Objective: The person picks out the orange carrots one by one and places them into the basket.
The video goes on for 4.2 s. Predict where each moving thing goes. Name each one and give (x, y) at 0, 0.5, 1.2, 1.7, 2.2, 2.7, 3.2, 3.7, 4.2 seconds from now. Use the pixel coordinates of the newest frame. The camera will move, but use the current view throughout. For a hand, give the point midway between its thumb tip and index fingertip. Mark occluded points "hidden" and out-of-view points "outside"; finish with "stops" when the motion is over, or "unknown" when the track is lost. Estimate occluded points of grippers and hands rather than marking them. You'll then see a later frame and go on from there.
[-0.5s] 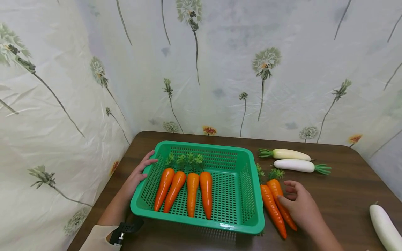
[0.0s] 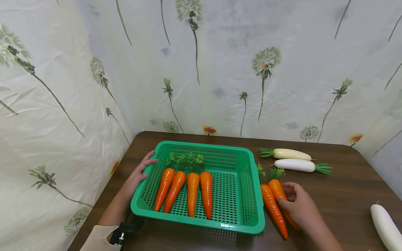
orange carrot with green leaves: (283, 202) (283, 202) (284, 199) (282, 197) (281, 193) (275, 192) (271, 187) (262, 180) (249, 175)
right hand: (284, 187) (284, 188) (286, 186) (287, 182) (285, 181) (280, 178) (278, 172) (268, 164) (256, 160)

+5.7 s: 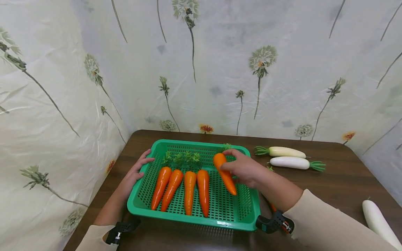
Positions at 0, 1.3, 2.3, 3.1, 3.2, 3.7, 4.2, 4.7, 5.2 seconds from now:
orange carrot with green leaves: (225, 173) (215, 192) (215, 192) (223, 194) stops
right hand: (228, 159) (225, 167) (225, 166) (243, 158) (245, 159) (254, 164) (265, 170) (277, 174) (278, 181)

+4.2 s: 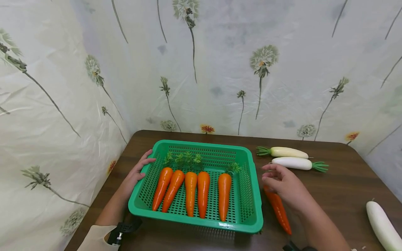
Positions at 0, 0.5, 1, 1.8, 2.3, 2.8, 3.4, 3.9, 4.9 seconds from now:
orange carrot with green leaves: (278, 206) (278, 206) (278, 206) (278, 206) (278, 206) (278, 206) (277, 204) (277, 203) (270, 190)
right hand: (267, 171) (279, 175) (279, 182) (278, 186) (276, 187) (276, 187) (276, 185) (278, 183) (274, 168)

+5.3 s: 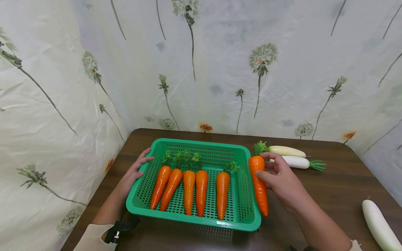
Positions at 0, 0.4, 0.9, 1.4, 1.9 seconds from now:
orange carrot with green leaves: (259, 183) (250, 180) (240, 176) (229, 177) (223, 177)
right hand: (264, 161) (253, 159) (243, 156) (233, 159) (227, 161)

